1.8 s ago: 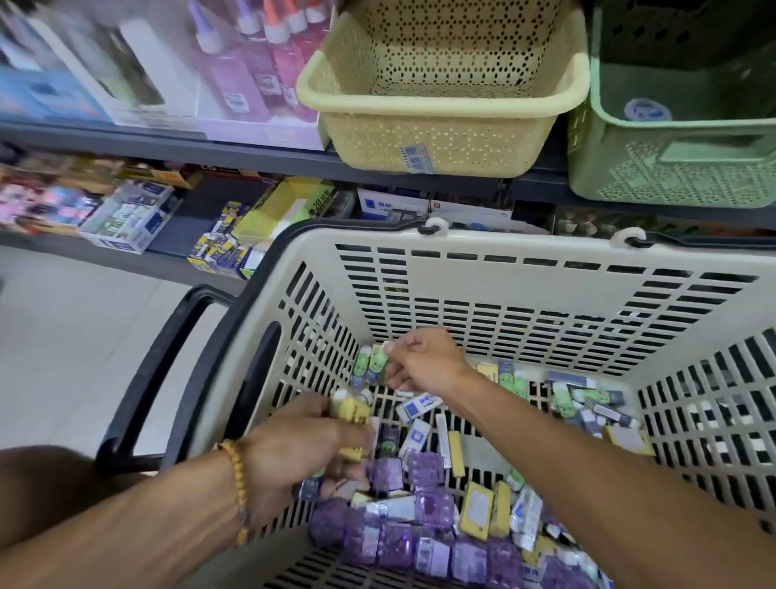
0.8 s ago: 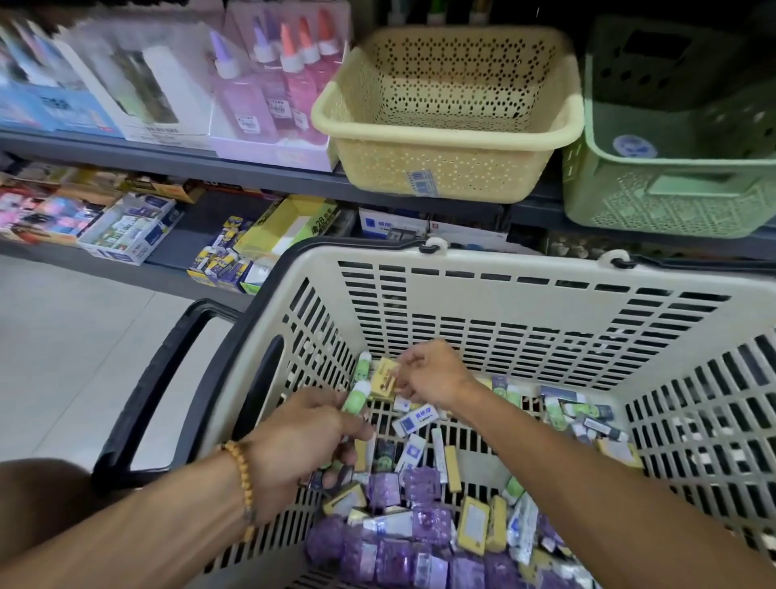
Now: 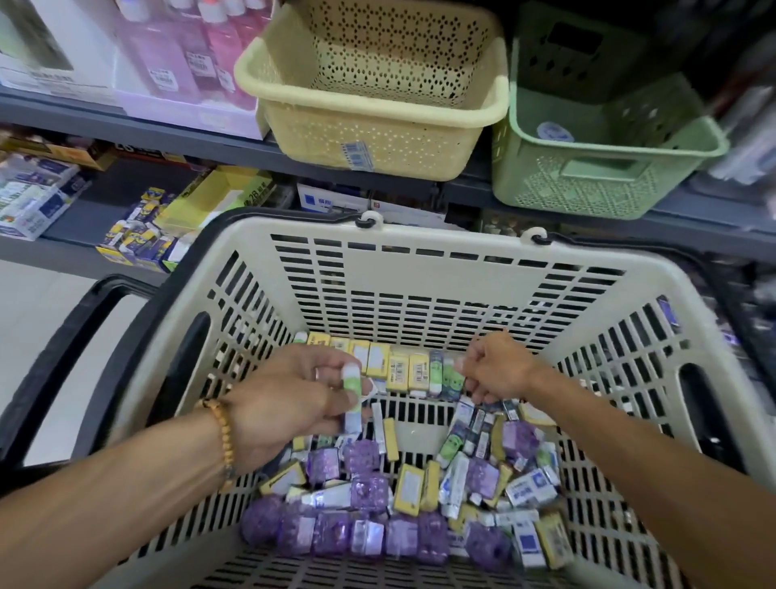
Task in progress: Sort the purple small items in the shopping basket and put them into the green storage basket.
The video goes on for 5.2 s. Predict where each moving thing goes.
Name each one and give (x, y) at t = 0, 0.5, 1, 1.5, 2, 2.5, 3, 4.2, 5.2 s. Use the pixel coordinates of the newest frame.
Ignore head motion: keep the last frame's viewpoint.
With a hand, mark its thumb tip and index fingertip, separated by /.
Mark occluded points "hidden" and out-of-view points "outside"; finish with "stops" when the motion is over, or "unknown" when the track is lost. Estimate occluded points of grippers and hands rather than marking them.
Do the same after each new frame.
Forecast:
green-sleeved stick eraser: (352, 395) (383, 383) (510, 339) (494, 326) (491, 327) (485, 334) (476, 336) hidden (322, 350)
white and blue eraser: hidden hidden hidden hidden hidden hidden hidden (315, 364) (372, 367)
yellow boxed eraser: hidden hidden hidden hidden hidden hidden hidden (287, 378) (289, 339)
yellow boxed eraser: hidden hidden hidden hidden hidden hidden hidden (276, 351) (279, 313)
white and blue eraser: hidden hidden hidden hidden hidden hidden hidden (251, 343) (252, 304)
left hand: (354, 406)/(361, 372) (381, 384)/(373, 369) (481, 531)/(481, 421) (466, 513)/(475, 446) (405, 511)/(449, 494) (380, 509)/(430, 494) (393, 524)/(437, 489) (312, 381)/(298, 350) (317, 331)/(301, 316)
right hand: (458, 363)/(468, 380) (410, 363)/(404, 381) (526, 341)/(519, 357) (510, 324)/(503, 338) (506, 324)/(499, 335) (500, 331)/(495, 344) (492, 333)/(486, 346) (333, 313)/(324, 339) (365, 342)/(367, 348)

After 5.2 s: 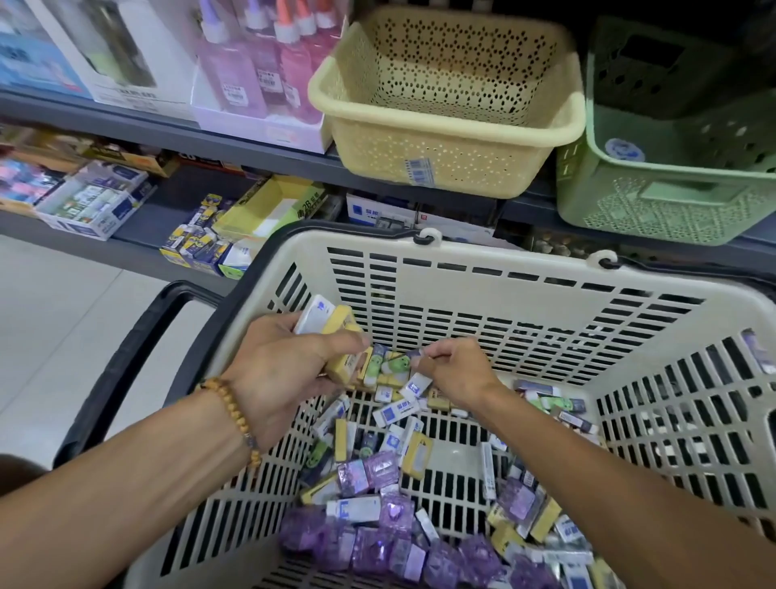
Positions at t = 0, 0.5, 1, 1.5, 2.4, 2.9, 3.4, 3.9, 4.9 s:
white and blue eraser: (418, 384) (412, 374) (403, 369) stops
yellow boxed eraser: (348, 355) (347, 351) (367, 359) (440, 368) (421, 370) stops
yellow boxed eraser: (336, 327) (338, 321) (351, 330) (364, 330) (450, 352) (440, 379) stops
green-sleeved stick eraser: hidden hidden hidden hidden (383, 369) (395, 363) (474, 384) (458, 381) (458, 381)
white and blue eraser: (314, 317) (313, 312) (328, 319) (334, 315) (369, 345) (378, 344) (389, 354) (401, 372) (521, 379)
left hand: (377, 349)/(358, 331) (373, 337)/(356, 324) (390, 344)/(375, 335) (380, 330)/(367, 337) (379, 336)/(400, 360) (390, 345)/(402, 352) (399, 357)/(399, 362) (404, 376)/(405, 372) (417, 490)/(411, 445)
right hand: (412, 357)/(413, 363) (418, 362)/(424, 357) (411, 328)/(395, 334) (443, 345)/(436, 355) (461, 354)/(449, 358) (439, 354)/(432, 374) (482, 381)/(480, 391) (456, 350)/(451, 361) (510, 365)/(511, 378)

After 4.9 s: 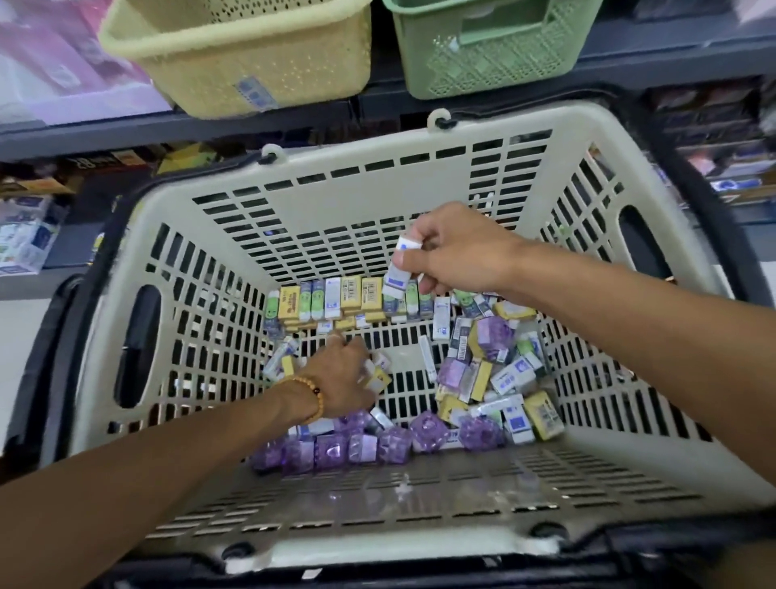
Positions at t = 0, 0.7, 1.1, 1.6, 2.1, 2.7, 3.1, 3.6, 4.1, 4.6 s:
white and blue eraser: (401, 264) (420, 234) (421, 248) (400, 291) (395, 288) (395, 288) (395, 288) (395, 288) hidden hidden
white and blue eraser: hidden hidden (409, 321) (352, 314) (401, 268) (403, 286) (393, 282) (378, 276) hidden hidden
yellow boxed eraser: (380, 376) (435, 369) (405, 341) (338, 327) (335, 304) (336, 305) (338, 294) (272, 303) stops
white and blue eraser: hidden hidden hidden hidden (327, 278) (323, 275) (307, 295) (238, 332) (301, 298) (288, 298)
white and blue eraser: hidden hidden hidden (334, 366) (329, 344) (323, 348) (282, 373) (231, 407) (239, 379) (245, 336)
white and blue eraser: hidden hidden hidden (307, 313) (304, 294) (302, 293) (279, 303) (207, 345) (202, 323) (201, 303)
left hand: (373, 396)/(362, 362) (438, 381)/(450, 346) (416, 362)/(410, 348) (358, 335)/(352, 326) (356, 313)/(349, 305) (354, 303)/(346, 300) (310, 303)/(319, 325) (240, 358)/(254, 358) (231, 355)/(232, 329) (226, 313)/(235, 307)
right hand: (390, 254)/(397, 266) (412, 220)/(417, 233) (416, 245)/(429, 236) (420, 282)/(407, 280) (419, 255)/(415, 267) (395, 259)/(400, 280) (331, 276)/(340, 291) (290, 290)/(279, 299) (299, 283)/(296, 298) (228, 305)/(262, 336)

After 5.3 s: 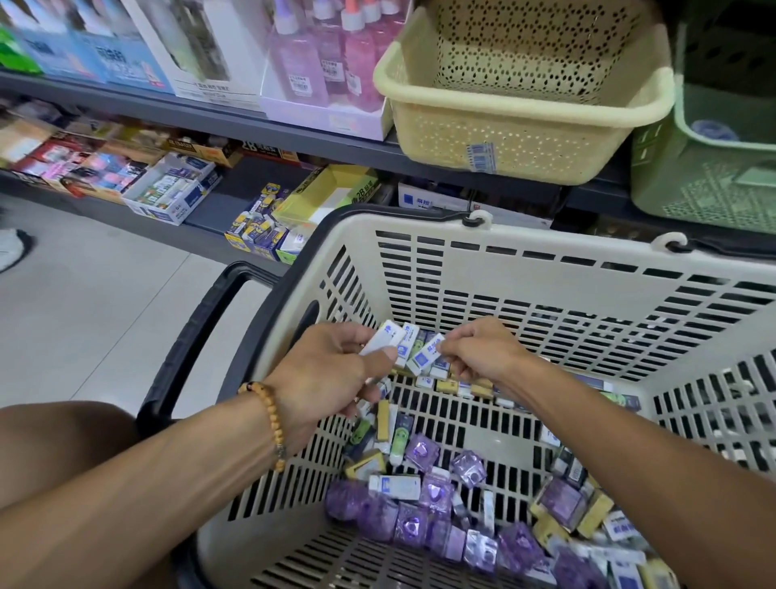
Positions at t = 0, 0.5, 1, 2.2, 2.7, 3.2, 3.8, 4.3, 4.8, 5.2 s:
white and blue eraser: (382, 341) (408, 372) (556, 403) (558, 400) (554, 403) (551, 405) (547, 403) (548, 404) (513, 385) (442, 356)
purple cube sharpener: (468, 468) (468, 468) (472, 466) (529, 443) stops
purple cube sharpener: (422, 452) (422, 452) (442, 481) (466, 430) stops
purple cube sharpener: hidden hidden hidden hidden hidden hidden hidden hidden (368, 473) (369, 428)
yellow boxed eraser: hidden hidden hidden hidden hidden hidden hidden hidden (406, 460) (404, 401)
yellow boxed eraser: hidden hidden hidden hidden hidden hidden hidden hidden (429, 421) (398, 355)
white and blue eraser: hidden hidden hidden hidden hidden hidden hidden hidden (393, 403) (367, 357)
left hand: (392, 351)/(395, 346) (413, 377)/(410, 368) (476, 540)/(494, 477) (371, 499)/(467, 470) unknown
right hand: (443, 352)/(438, 358) (404, 358)/(405, 371) (549, 386)/(553, 402) (547, 380)/(555, 391) (540, 389)/(555, 402) (538, 389)/(551, 399) (534, 388)/(546, 397) (532, 389)/(543, 398) (517, 365)/(519, 384) (460, 357)/(453, 362)

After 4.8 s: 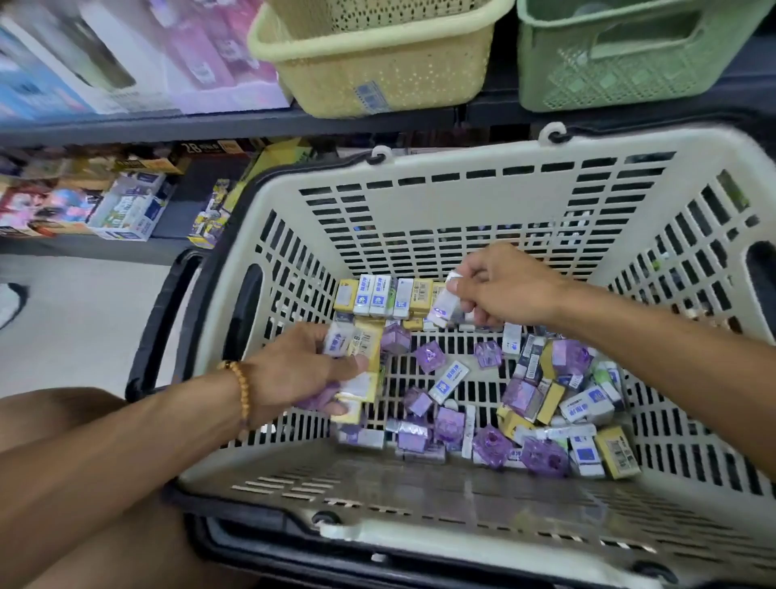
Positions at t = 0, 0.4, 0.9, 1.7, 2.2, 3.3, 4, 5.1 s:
white and blue eraser: (446, 301) (397, 297) hidden hidden (395, 297) stops
purple cube sharpener: (318, 396) (311, 360) (322, 330) (323, 311) (348, 420) (348, 420) hidden hidden
yellow boxed eraser: (359, 384) (353, 337) (378, 299) (415, 288) stops
yellow boxed eraser: hidden (354, 363) (363, 329) (368, 295) (436, 297) stops
yellow boxed eraser: (365, 344) (340, 300) (342, 278) (344, 263) (384, 310) (452, 292) (460, 294) (460, 294)
white and blue eraser: (338, 339) (309, 305) (312, 285) (312, 271) (352, 318) (399, 317) (577, 220) (576, 176)
left hand: (367, 370)/(367, 364) (344, 318)/(348, 318) (351, 290)/(353, 296) (352, 271)/(358, 278) (381, 320)/(377, 316) (390, 315)/(390, 303) (579, 430)/(603, 367) (565, 446)/(590, 363)
right hand: (447, 283)/(454, 300) (410, 293)/(407, 299) (375, 296)/(373, 301) (370, 318)/(369, 321) (444, 292)/(442, 300) (447, 272)/(450, 293) (582, 220)/(595, 237) (599, 171)/(593, 180)

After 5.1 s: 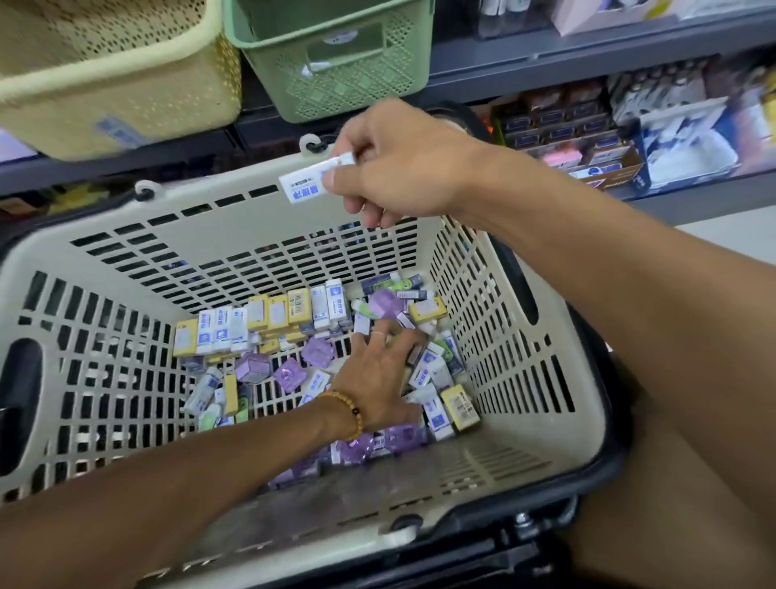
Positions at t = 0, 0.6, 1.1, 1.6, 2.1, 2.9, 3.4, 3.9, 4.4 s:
white and blue eraser: (316, 179) (339, 209) (338, 226) (326, 301) (320, 300) (311, 300) (311, 300) hidden hidden
bunch of white and yellow erasers: hidden hidden (361, 359) (198, 347) (175, 330) (182, 318) (174, 330) (116, 360) (63, 388)
green-sleeved stick eraser: hidden hidden hidden (235, 335) (218, 310) (319, 283) (302, 294) stops
green-sleeved stick eraser: hidden hidden hidden hidden (196, 316) (218, 321) (208, 325) (223, 316) (158, 339)
left hand: (421, 413)/(422, 333) (388, 393)/(409, 341) (362, 383)/(378, 351) (236, 364)/(242, 322) (209, 337)/(237, 316) (219, 331)/(207, 294) (211, 333)/(199, 302) (151, 375)/(168, 346) (109, 395)/(121, 365)
right hand: (328, 171)/(336, 179) (348, 201)/(361, 209) (341, 221)/(354, 229) (328, 287)/(340, 300) (228, 304)/(228, 298) (322, 270)/(330, 282) (339, 279)/(336, 293) (224, 306)/(228, 319) (175, 316)/(169, 325)

